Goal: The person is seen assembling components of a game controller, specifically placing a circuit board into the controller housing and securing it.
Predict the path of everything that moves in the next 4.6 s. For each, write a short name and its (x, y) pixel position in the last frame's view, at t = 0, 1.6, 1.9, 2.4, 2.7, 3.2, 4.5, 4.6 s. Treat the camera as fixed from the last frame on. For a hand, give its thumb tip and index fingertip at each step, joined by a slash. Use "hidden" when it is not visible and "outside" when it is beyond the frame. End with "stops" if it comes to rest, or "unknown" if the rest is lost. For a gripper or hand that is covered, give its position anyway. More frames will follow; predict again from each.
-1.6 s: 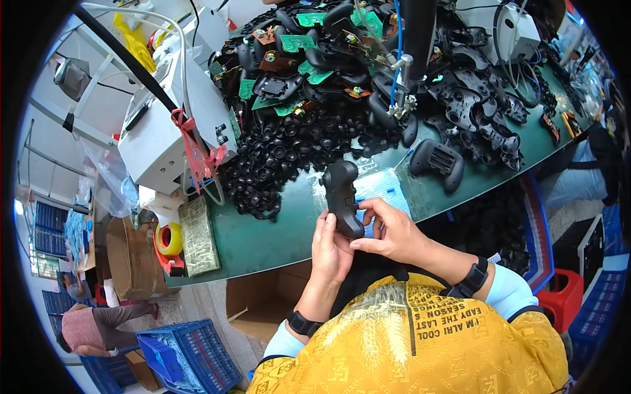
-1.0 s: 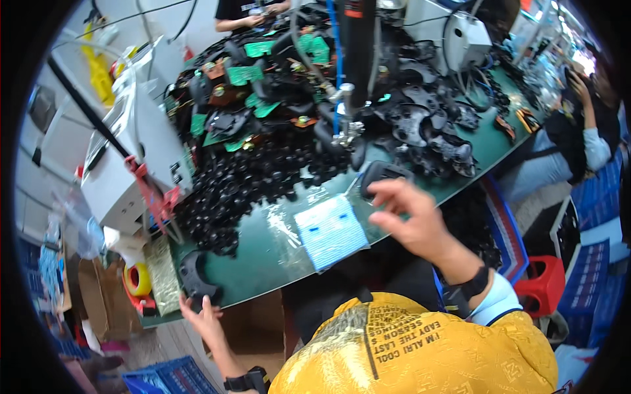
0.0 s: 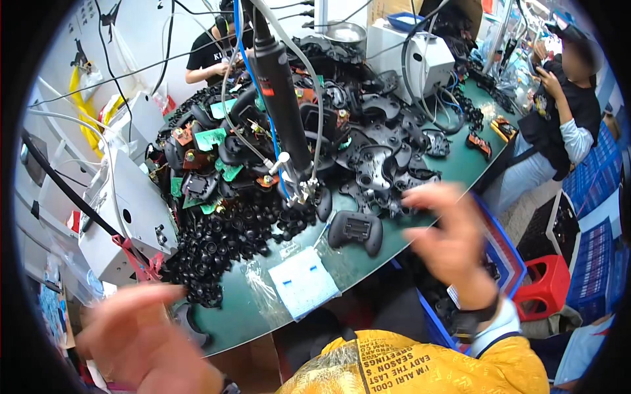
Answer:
black game controller: (356, 230) (263, 377) hidden hidden hidden hidden hidden hidden
controller housing with wired circuit board: hidden hidden hidden (257, 147) (249, 186) (286, 261) (285, 246) (285, 245)
right hand: (431, 233)/(439, 194) (322, 313)/(312, 299) (312, 248)/(308, 232) (245, 174)/(245, 165) (265, 200)/(260, 188) (308, 295)/(295, 287) (306, 271)/(299, 262) (306, 271)/(299, 261)

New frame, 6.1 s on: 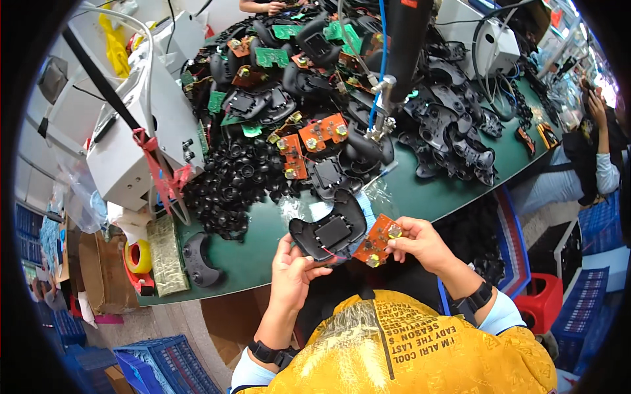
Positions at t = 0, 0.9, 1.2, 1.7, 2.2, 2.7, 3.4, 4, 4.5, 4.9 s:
controller housing with wired circuit board: (335, 230) (354, 225) (348, 219) (347, 228) hidden hidden hidden (363, 236) stops
pile of black controller front shells: (446, 128) (446, 128) (446, 128) (446, 128) (451, 136) (439, 123) (443, 107) (442, 112) (450, 109) (454, 107)
black shell with orange circuit board: hidden hidden hidden hidden hidden hidden hidden (475, 148) (480, 162) (480, 162)
left hand: (310, 256)/(304, 230) (332, 235)/(324, 211) (361, 256)/(358, 222) (337, 261)/(347, 227) (448, 215)/(460, 203) (458, 171)/(468, 163) (450, 140)/(462, 131) (422, 181)/(445, 147) (429, 159)/(446, 135) (437, 154)/(455, 141)
right hand: (389, 242)/(384, 236) (392, 216)/(387, 219) (372, 234)/(360, 233) (497, 190)/(503, 177) (462, 177)/(474, 157) (463, 165)/(472, 144) (443, 173)/(452, 153) (427, 179)/(448, 150) (403, 188)/(411, 165) (428, 179)/(431, 161)

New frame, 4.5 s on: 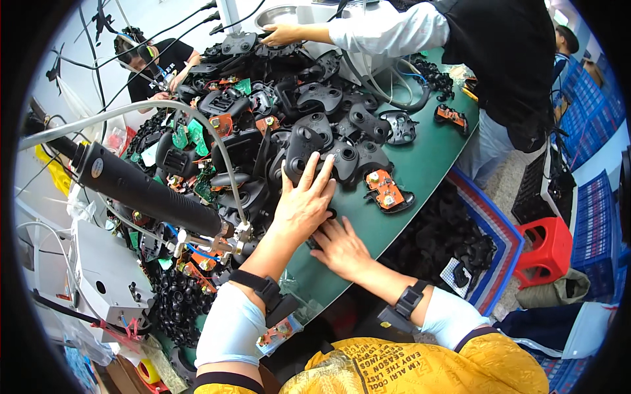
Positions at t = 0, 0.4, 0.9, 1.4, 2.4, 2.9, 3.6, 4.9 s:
controller housing with wired circuit board: (276, 335) (276, 335) (276, 335) (276, 335) (262, 328) stops
pile of black controller front shells: (330, 146) (326, 148) (317, 174) stops
left hand: (325, 216)/(332, 183) (326, 214)/(340, 190) (257, 304)/(260, 294) (250, 339)/(243, 330) (256, 333)/(246, 319) (257, 333)/(253, 318) (253, 330)/(248, 312) (265, 332)/(252, 309)
right hand: (314, 254)/(313, 228) (330, 240)/(328, 217) (348, 240)/(348, 222) (296, 270)/(300, 236) (295, 331)/(279, 322) (280, 325)/(270, 316) (276, 314)/(274, 310) (342, 274)/(344, 267)

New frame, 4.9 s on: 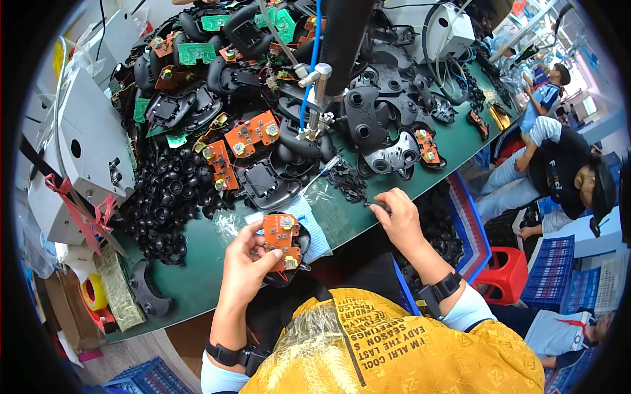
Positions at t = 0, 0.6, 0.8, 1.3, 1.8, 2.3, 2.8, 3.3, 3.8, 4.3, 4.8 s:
small black plastic piece: hidden hidden hidden hidden (356, 219) (356, 220) (356, 221) (356, 222) (356, 222) (329, 225) (319, 223)
left hand: (281, 253)/(268, 223) (276, 253)/(255, 229) (284, 250)/(262, 224) stops
right hand: (375, 208)/(381, 201) (366, 205)/(371, 198) (368, 203)/(373, 197) (359, 216)/(364, 212) (362, 223)/(366, 219) (359, 228)/(362, 223) (358, 232)/(362, 230) (560, 359)/(560, 379) (365, 225)/(367, 216) (330, 227)/(337, 225) (320, 224)/(327, 221)

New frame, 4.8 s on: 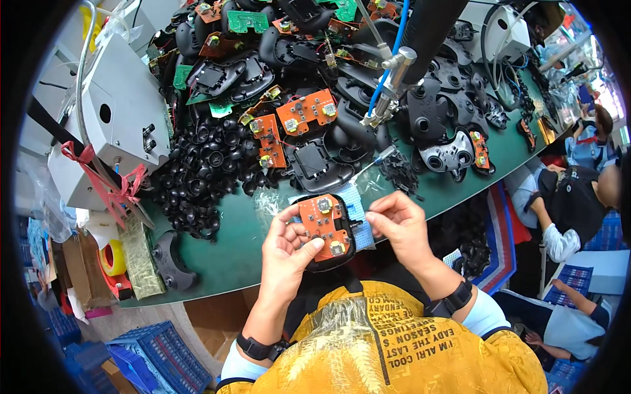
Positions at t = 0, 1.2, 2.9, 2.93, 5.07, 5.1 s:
controller housing with wired circuit board: (325, 230) (317, 229) stops
small black plastic piece: (367, 215) (368, 223) hidden hidden (351, 222) (351, 222)
left hand: (323, 241)/(304, 206) (312, 236)/(296, 208) (279, 243)/(259, 213) (277, 244)/(258, 215) (322, 256)/(298, 223) (322, 256)/(298, 223)
right hand: (368, 215)/(375, 213) (370, 226)/(367, 219) (339, 224)/(338, 219) (339, 224)/(338, 218) (354, 224)/(353, 222) (353, 224)/(352, 223)

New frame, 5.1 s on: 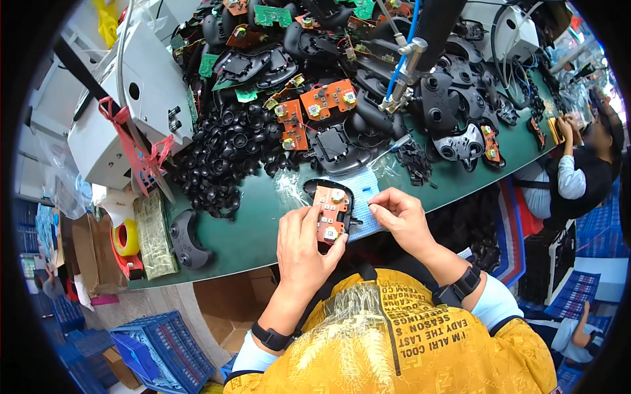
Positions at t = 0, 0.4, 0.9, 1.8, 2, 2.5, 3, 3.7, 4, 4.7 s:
controller housing with wired circuit board: (332, 212) (331, 215) (331, 215) (324, 230) (327, 218) (335, 216) (335, 216) (327, 217) stops
small black plastic piece: (369, 205) (373, 207) (379, 202) (303, 210) (291, 214) (293, 213) (298, 215) (316, 213) (315, 213) (311, 215)
left hand: (339, 237)/(318, 203) (335, 241)/(306, 205) (323, 232)/(307, 216) (305, 221)/(303, 205) (290, 220)/(292, 202) (296, 219)/(295, 203) (301, 221)/(296, 211) (314, 218)/(313, 204) (313, 220)/(313, 205) (310, 222)/(310, 207)
right hand: (371, 208)/(370, 207) (374, 208)/(376, 206) (382, 207)/(387, 203) (311, 218)/(305, 209) (348, 199)/(348, 190) (365, 207)/(368, 196) (360, 213)/(367, 200) (330, 228)/(329, 211) (331, 231)/(329, 210) (324, 232)/(322, 211)

